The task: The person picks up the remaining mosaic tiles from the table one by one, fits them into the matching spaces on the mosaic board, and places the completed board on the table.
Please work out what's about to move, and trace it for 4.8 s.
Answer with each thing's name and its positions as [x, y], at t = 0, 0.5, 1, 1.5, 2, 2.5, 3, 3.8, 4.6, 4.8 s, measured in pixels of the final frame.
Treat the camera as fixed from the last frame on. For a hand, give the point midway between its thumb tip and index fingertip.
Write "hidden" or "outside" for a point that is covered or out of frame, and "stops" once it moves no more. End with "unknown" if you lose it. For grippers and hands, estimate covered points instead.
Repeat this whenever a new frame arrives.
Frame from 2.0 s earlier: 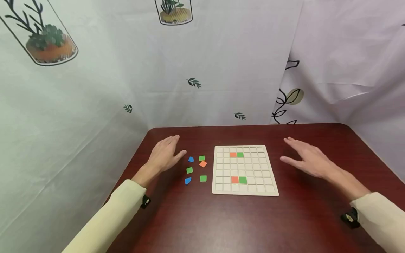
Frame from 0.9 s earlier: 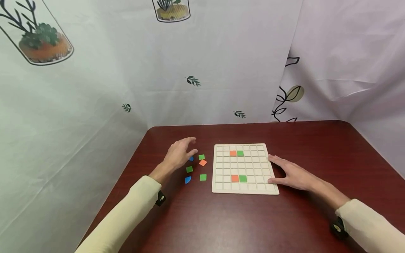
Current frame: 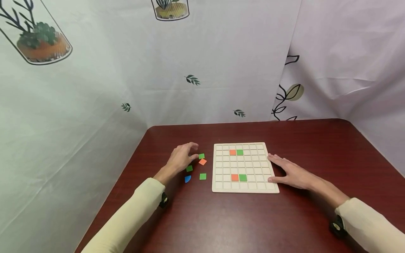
blue quarter-circle tile: [191, 158] [191, 158] [191, 156] [191, 157] [191, 157] [191, 157] [190, 156] [198, 151] [216, 147] [221, 147]
left hand: [195, 152] [191, 155] [190, 155] [190, 157] [189, 158] [189, 159] [188, 157] [196, 151] [215, 147] [221, 147]

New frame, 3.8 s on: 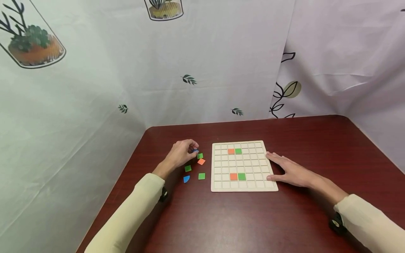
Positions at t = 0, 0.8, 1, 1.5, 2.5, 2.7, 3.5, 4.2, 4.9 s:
blue quarter-circle tile: [196, 151] [213, 147] [218, 146] [228, 146] [243, 148] stops
left hand: [194, 151] [213, 147] [219, 146] [230, 147] [246, 148] [247, 149] stops

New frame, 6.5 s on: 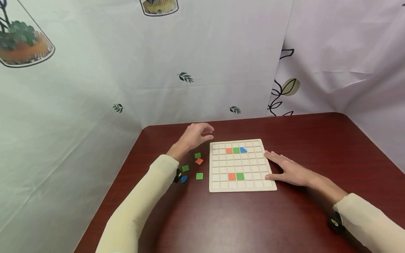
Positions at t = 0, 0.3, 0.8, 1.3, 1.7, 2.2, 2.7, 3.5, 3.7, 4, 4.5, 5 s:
left hand: [211, 135] [202, 137] [196, 143] [195, 150] [195, 154] stops

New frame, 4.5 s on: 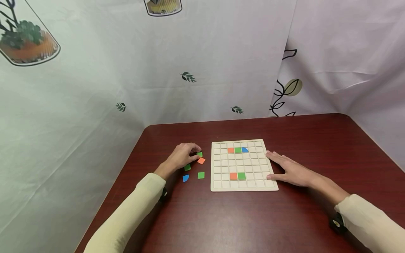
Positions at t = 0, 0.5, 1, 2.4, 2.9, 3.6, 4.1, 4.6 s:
green square tile: [199, 154] [199, 154] [199, 154] [203, 149] [212, 146] [229, 143] [239, 145] [244, 149]

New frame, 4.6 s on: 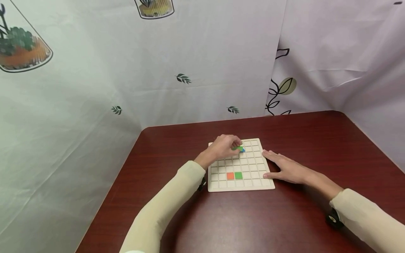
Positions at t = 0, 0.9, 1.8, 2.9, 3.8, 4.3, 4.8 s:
left hand: [239, 148] [242, 154] [243, 155] [243, 154] [230, 142] [216, 140] [205, 142]

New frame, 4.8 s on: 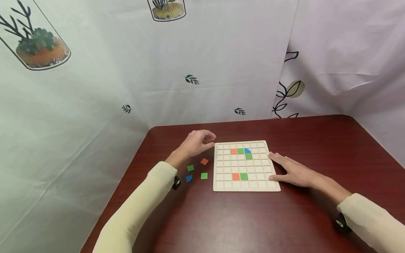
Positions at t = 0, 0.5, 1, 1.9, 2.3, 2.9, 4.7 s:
left hand: [212, 142] [205, 148] [202, 157] [202, 161] stops

